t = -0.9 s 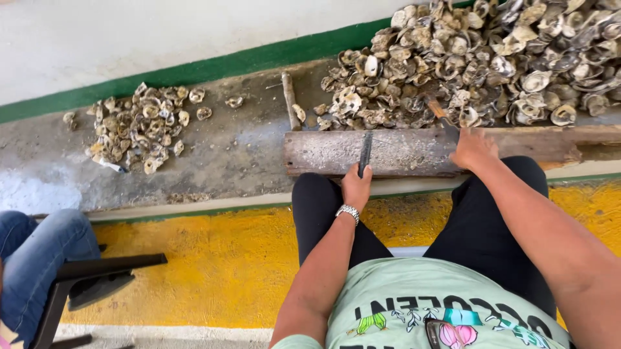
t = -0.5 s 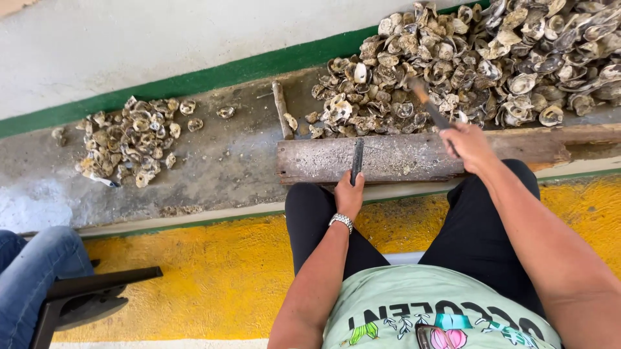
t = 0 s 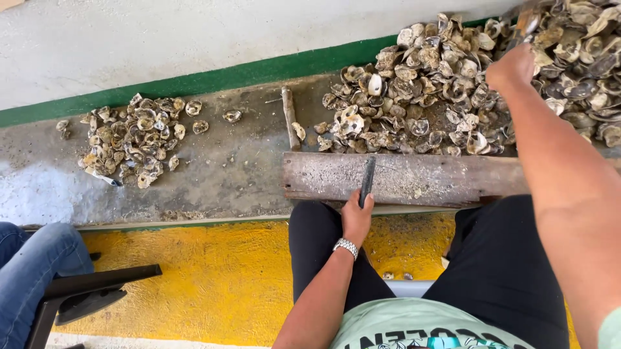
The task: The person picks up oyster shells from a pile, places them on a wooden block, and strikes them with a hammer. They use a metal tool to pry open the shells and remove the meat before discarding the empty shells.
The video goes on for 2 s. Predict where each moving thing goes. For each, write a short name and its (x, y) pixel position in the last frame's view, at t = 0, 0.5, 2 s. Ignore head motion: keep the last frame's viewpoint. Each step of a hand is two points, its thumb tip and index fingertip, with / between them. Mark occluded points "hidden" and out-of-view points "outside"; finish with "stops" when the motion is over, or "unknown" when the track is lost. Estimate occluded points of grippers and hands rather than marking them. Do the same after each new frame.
hammer with wooden handle and black grip: (524, 31) (464, 59) (429, 106)
right hand: (492, 63)/(521, 47) (463, 111)/(483, 76) (436, 127)/(439, 102)

